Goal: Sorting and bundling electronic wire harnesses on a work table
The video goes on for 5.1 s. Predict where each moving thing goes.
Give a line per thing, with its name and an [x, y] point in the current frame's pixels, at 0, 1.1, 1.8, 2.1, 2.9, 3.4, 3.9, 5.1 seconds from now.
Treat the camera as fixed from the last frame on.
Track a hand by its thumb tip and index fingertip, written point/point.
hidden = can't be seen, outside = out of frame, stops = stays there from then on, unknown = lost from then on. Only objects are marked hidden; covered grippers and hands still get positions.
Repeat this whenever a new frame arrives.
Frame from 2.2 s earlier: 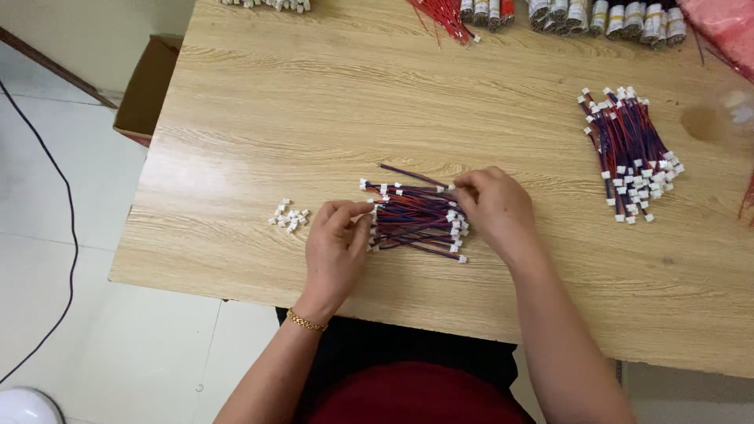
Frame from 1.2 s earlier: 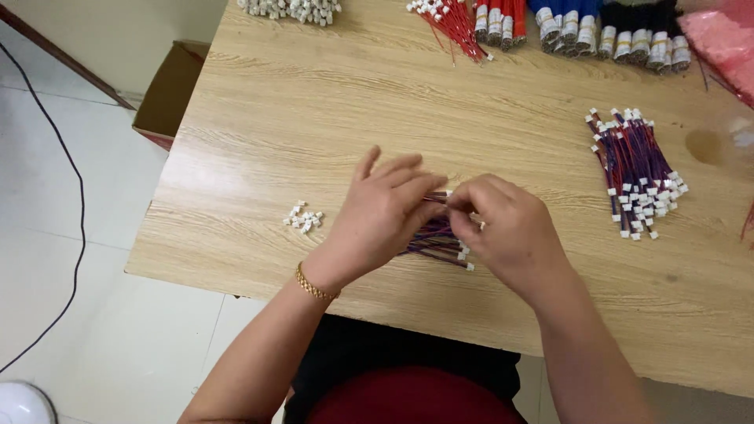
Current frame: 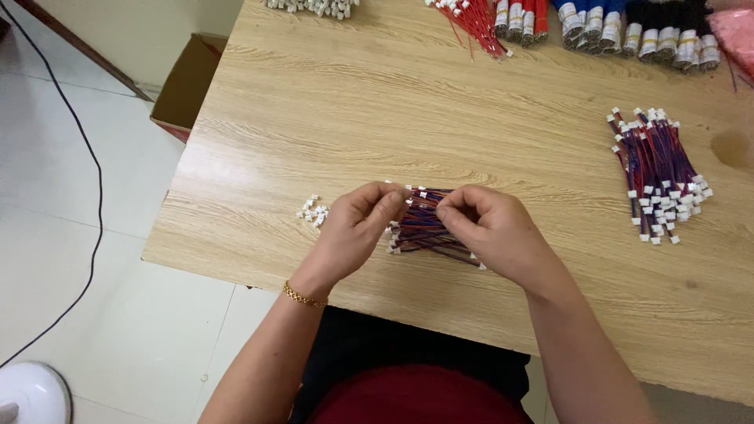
single red and blue wire harness: [426, 205] [422, 206] [419, 209] [418, 211] [420, 212] [418, 215] [418, 216] [416, 222]
left hand: [399, 196]/[412, 198] [409, 206]/[415, 207] [406, 208]/[414, 208] [410, 211]/[414, 210] [410, 207]/[418, 206] [410, 209]/[416, 212] [409, 211]/[411, 220] [405, 211]/[411, 221]
right hand: [443, 218]/[440, 218] [426, 211]/[429, 211] [425, 216]/[426, 213] [423, 223]/[422, 223] [427, 218]/[429, 215] [425, 223]/[422, 224] [427, 225]/[425, 227] [424, 230]/[424, 231]

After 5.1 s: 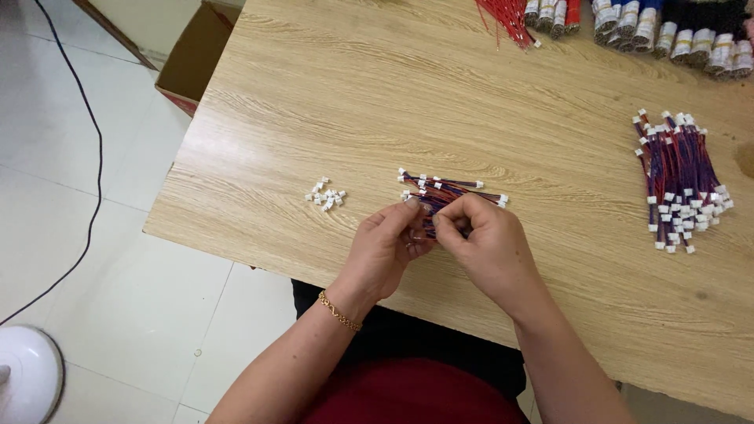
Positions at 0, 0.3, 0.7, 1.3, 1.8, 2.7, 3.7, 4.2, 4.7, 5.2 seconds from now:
small white plastic connector: hidden hidden hidden hidden [398, 181] [426, 211] [427, 211] stops
left hand: [420, 200]/[425, 211] [425, 205]/[427, 208] [408, 207]/[409, 210] [329, 183]/[326, 177] [389, 181]/[398, 169] [414, 205]/[421, 201] [417, 207]/[421, 202] [417, 209]/[421, 204] [420, 212]/[422, 207] [423, 215]/[426, 208]

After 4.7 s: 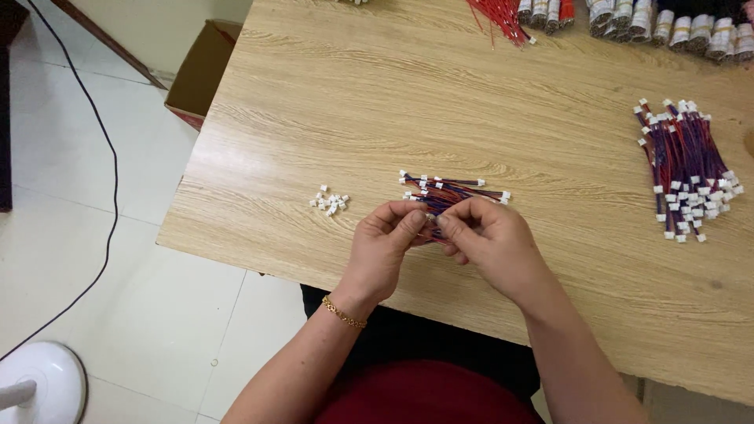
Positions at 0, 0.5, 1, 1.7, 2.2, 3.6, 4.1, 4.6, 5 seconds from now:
single red and blue wire harness: [437, 219] [437, 220] [436, 221] [436, 223] [438, 221] [442, 217] [455, 218] [449, 220] [439, 223]
left hand: [422, 213]/[424, 208] [424, 215]/[427, 209] [423, 217]/[425, 211] [429, 222]/[433, 218] [422, 216]/[428, 211] [425, 204]/[431, 200] [435, 207]/[441, 204] [437, 215]/[441, 210] [419, 222]/[422, 215]
right hand: [443, 221]/[442, 224] [440, 225]/[442, 223] [441, 225]/[438, 230] [441, 226]/[438, 231] [441, 222]/[441, 231] [443, 227]/[437, 222] [454, 218]/[459, 223] [452, 221]/[456, 224] [449, 233]/[452, 215]

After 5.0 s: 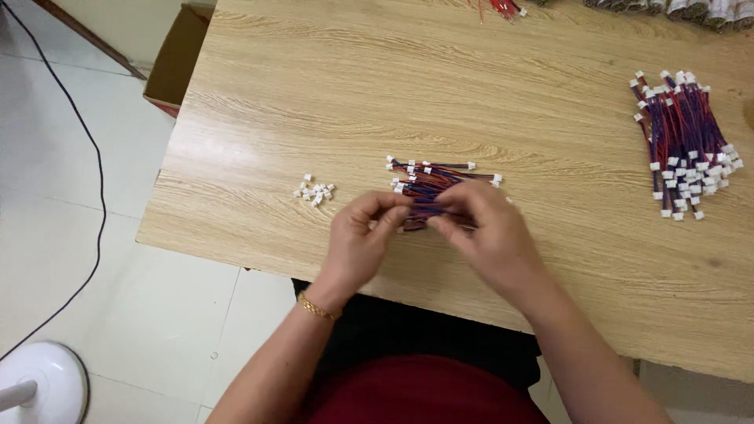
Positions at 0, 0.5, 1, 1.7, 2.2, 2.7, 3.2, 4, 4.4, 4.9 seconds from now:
bunch of red and blue wire harnesses: [431, 191] [437, 198] [431, 187] [567, 162] [568, 155] [562, 162] [562, 133] [515, 143] [511, 162] [524, 143]
bunch of red and blue wire harnesses: [683, 141] [683, 141] [683, 141] [683, 141] [641, 146] [585, 156] hidden hidden hidden hidden
left hand: [406, 209]/[409, 202] [371, 159]/[363, 135] [391, 156]/[396, 127] [488, 219]/[486, 187] [601, 159]/[566, 145] [601, 138]/[581, 152] [548, 173]/[542, 128] [511, 183]/[529, 94] [487, 190]/[511, 82] [515, 173]/[537, 73]
right hand: [437, 220]/[440, 200] [435, 243]/[454, 167] [423, 225]/[444, 162] [593, 118]/[665, 101] [616, 133]/[656, 131] [564, 119]/[553, 145] [525, 145]/[540, 116] [490, 181]/[530, 114] [492, 194]/[539, 108] [489, 182]/[524, 111]

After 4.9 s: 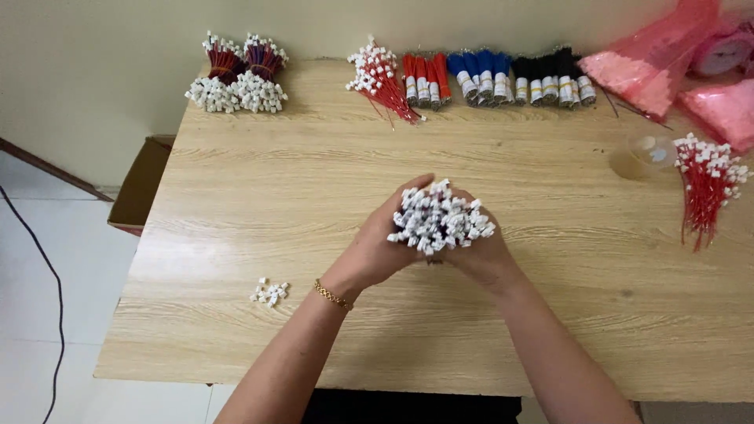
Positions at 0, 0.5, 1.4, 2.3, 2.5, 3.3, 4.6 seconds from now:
bunch of red and blue wire harnesses: [439, 223] [432, 219] [412, 348] outside outside [377, 285] [371, 247]
single red and blue wire harness: hidden hidden [451, 213] [451, 213] [451, 213] [396, 258] hidden
left hand: [432, 252]/[427, 175] [429, 243]/[411, 203] [448, 339]/[435, 321] outside outside/[433, 416] [412, 269]/[408, 259] [371, 225]/[376, 224]
right hand: [419, 259]/[434, 197] [419, 242]/[434, 191] [414, 318]/[416, 289] [390, 368]/[362, 349] [383, 366]/[356, 346] [405, 280]/[409, 275] [381, 310]/[388, 305]

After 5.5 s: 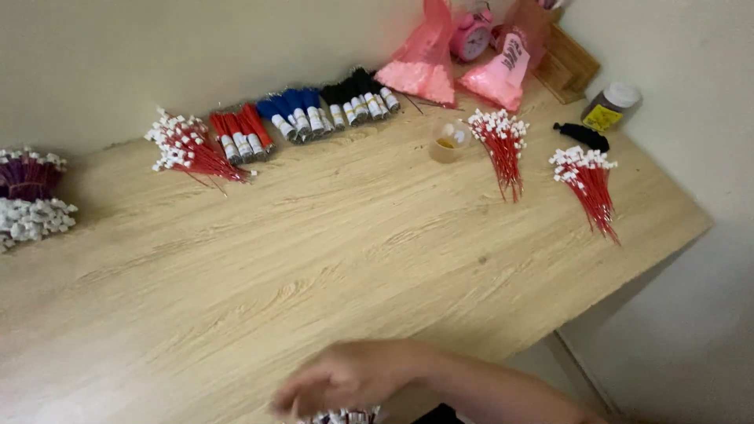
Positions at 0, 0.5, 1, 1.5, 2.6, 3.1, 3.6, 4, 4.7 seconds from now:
bunch of red and blue wire harnesses: hidden hidden [278, 374] [263, 359] [245, 380] [248, 369] [224, 372] [193, 398] [195, 402]
thin yellow rubber band: hidden hidden hidden [387, 168] [221, 374] [231, 332] [235, 382] [194, 413] [159, 386]
right hand: [301, 408]/[278, 411] [447, 137]/[453, 135] [438, 138]/[455, 138] [384, 159]/[384, 162] [262, 386]/[180, 362] [277, 328]/[210, 284] [309, 385]/[275, 398] [297, 401]/[272, 420] [193, 346]/[183, 345]

